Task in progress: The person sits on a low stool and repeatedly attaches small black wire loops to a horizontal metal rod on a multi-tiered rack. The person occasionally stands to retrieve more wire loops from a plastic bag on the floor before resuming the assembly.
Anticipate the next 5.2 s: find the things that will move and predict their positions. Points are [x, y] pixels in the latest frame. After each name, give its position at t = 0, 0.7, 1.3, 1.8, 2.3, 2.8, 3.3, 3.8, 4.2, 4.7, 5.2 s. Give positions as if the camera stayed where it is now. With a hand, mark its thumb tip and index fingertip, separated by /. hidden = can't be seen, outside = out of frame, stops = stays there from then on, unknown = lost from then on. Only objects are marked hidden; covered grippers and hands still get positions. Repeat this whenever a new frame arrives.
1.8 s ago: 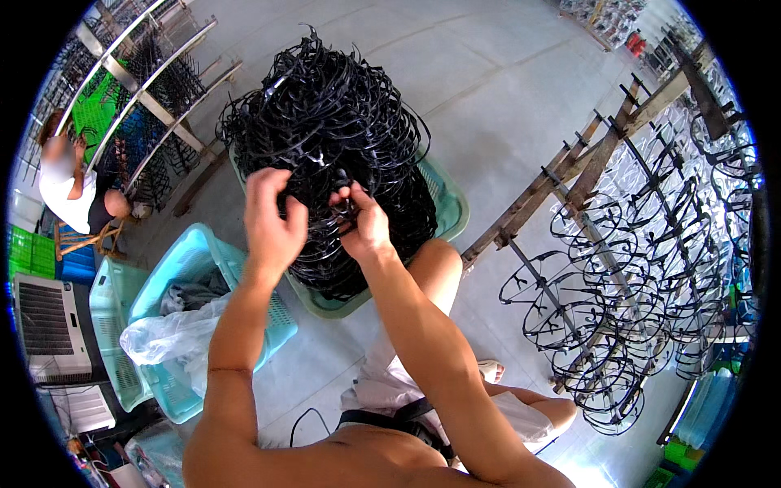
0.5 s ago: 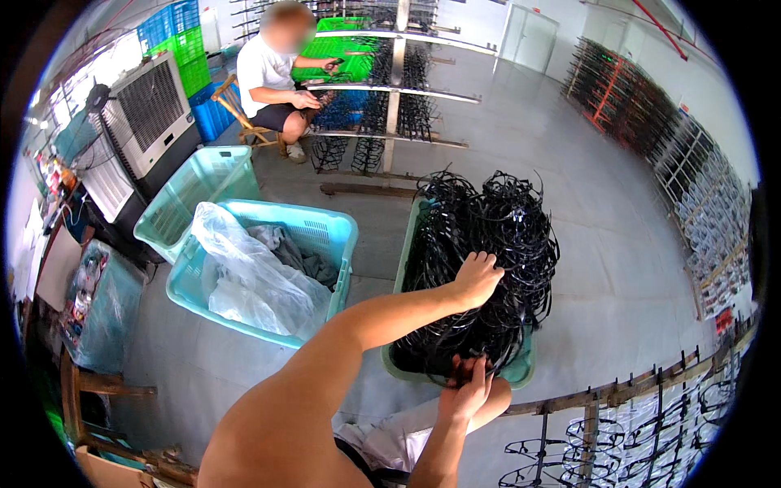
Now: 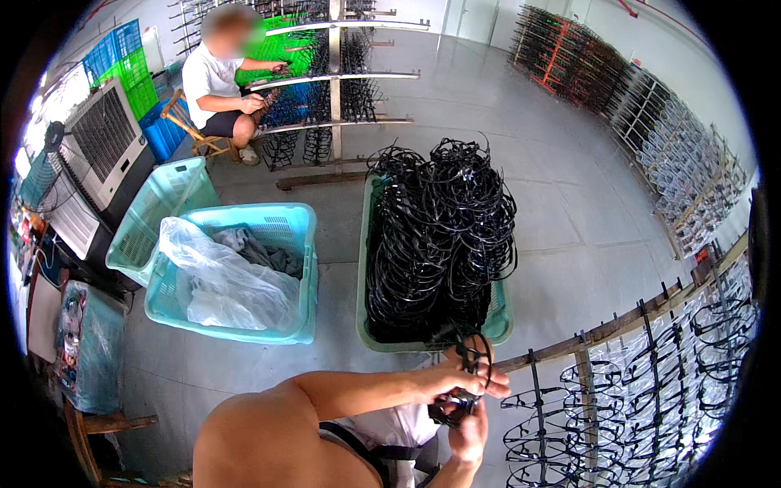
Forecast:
bunch of black loops: [461, 381] [478, 458] [494, 390] [482, 386] [485, 388] [486, 387] [493, 393] [505, 385] [507, 346] [487, 354] [503, 346]
black loop: hidden [558, 464] [550, 480] [545, 423] [540, 408] [536, 405] [528, 409] [534, 406] [533, 395] hidden hidden
black rod loaded with loops: [539, 429] [539, 429] [539, 429] [539, 429] [539, 429] [539, 429] [539, 429] [539, 429] [542, 476] outside [511, 471]
left hand: [480, 390]/[504, 380] [468, 458]/[481, 470] [509, 418]/[524, 402] [505, 416]/[508, 410] [506, 419]/[507, 416] [507, 418]/[506, 417] [523, 418]/[520, 413] [525, 417]/[520, 414] [515, 362]/[532, 357] [505, 372]/[514, 370] [508, 374]/[513, 370]
right hand: [474, 410]/[463, 391] outside/[553, 471] outside [553, 431]/[557, 425] [550, 425]/[552, 417] [551, 421]/[550, 412] [516, 428]/[532, 423] [510, 429]/[536, 426] outside outside outside

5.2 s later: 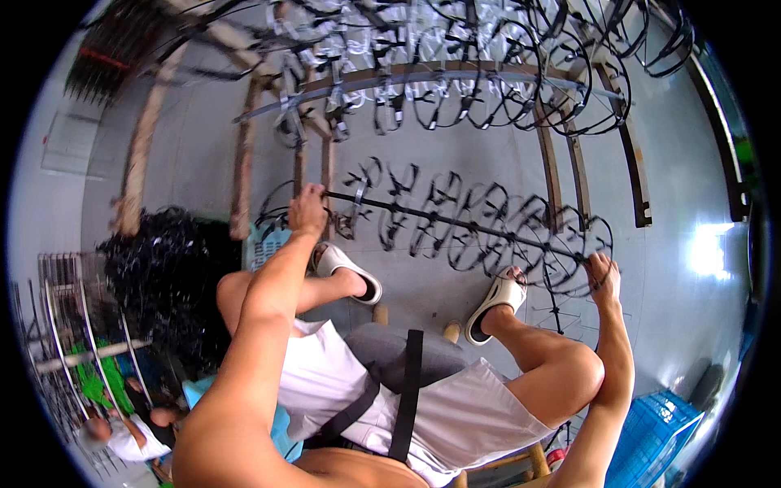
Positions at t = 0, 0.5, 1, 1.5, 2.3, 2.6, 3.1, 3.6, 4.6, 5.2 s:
bunch of black loops: [281, 210] [260, 200] [320, 286] [373, 299] [365, 279] [360, 265] [357, 274] [358, 268] [279, 286] [241, 338]
black rod loaded with loops: [458, 223] [420, 173] [454, 144] [442, 127] stops
black rod with wire hooks: [555, 311] [555, 311] [555, 311] [555, 311] [539, 355] [557, 367] [546, 351] [551, 363] [510, 286] [455, 234]
black rod with wire hooks: [592, 367] [592, 367] [592, 367] [592, 367] [592, 367] [592, 367] [607, 380] [603, 396] outside outside
left hand: [323, 198]/[320, 189] [292, 165]/[279, 159] [348, 252]/[346, 251] [421, 299]/[424, 287] [401, 281]/[397, 276] [402, 267]/[399, 264] [388, 273]/[386, 267] [400, 271]/[399, 265] [337, 246]/[349, 228] [218, 297]/[225, 277]
right hand: [587, 265]/[592, 263] [548, 194]/[553, 192] [552, 144]/[554, 140] [586, 288]/[596, 279] [563, 379]/[552, 382] [572, 384]/[565, 387] [556, 397]/[552, 390] [551, 405]/[551, 400] [602, 371]/[583, 380] [574, 210]/[561, 219]

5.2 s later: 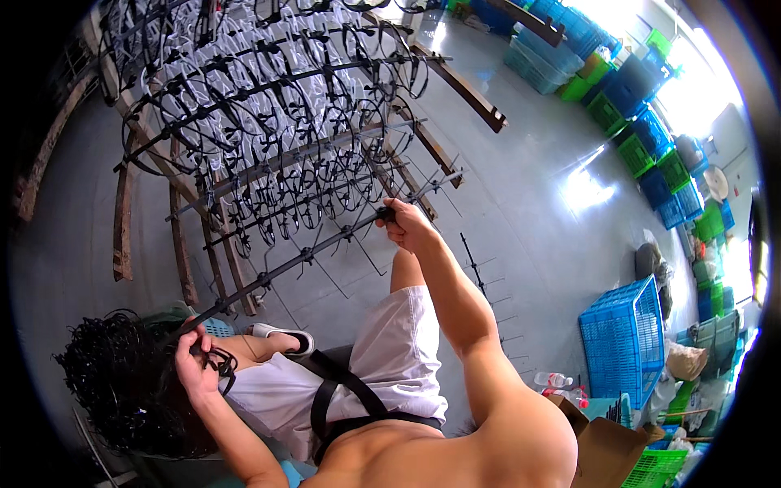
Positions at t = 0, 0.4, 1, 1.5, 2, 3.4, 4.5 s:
bunch of black loops: [215, 364] [226, 322] [232, 308] [233, 301] [238, 327] [234, 320] [262, 348]
black rod with wire hooks: [327, 243] [298, 241] [300, 235] [300, 230] [310, 229] [299, 237] [326, 230]
left hand: [190, 332]/[192, 317] [198, 287]/[203, 286] [204, 276]/[207, 275] [206, 268]/[210, 271] [227, 294]/[231, 300] [238, 287]/[243, 294] [282, 331]/[284, 337]
right hand: [391, 196]/[385, 204] [390, 188]/[386, 202] [386, 188]/[383, 198] [384, 191]/[388, 201] [383, 206]/[383, 209] [358, 315]/[355, 316] [430, 173]/[424, 178]

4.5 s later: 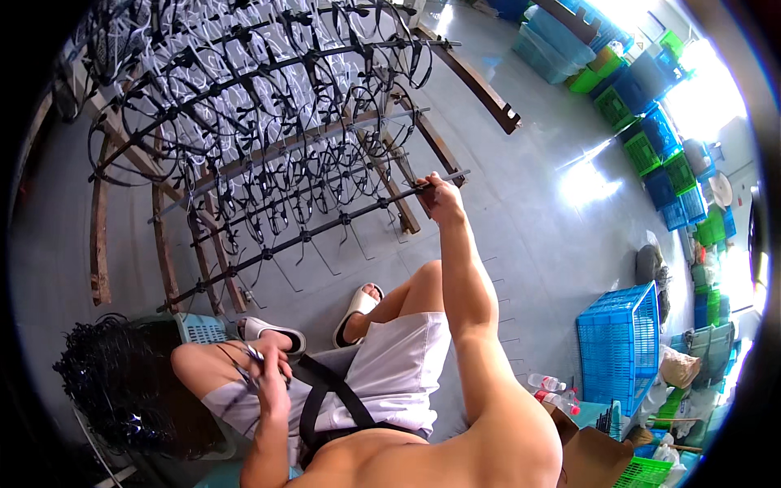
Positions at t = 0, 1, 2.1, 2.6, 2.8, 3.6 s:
bunch of black loops: [250, 364] [229, 372] [312, 344] [338, 333] [343, 277] [374, 243]
black loop: hidden hidden hidden [379, 328] [495, 251] [417, 185]
left hand: [271, 347]/[273, 352] [211, 358]/[224, 335] [343, 366]/[323, 339] [361, 351]/[357, 344] [349, 300]/[353, 290] [394, 250]/[387, 249]
right hand: [433, 172]/[427, 177] [267, 382]/[261, 367] [331, 349]/[317, 349] [397, 357]/[386, 331] [511, 295]/[507, 276] [421, 180]/[414, 178]

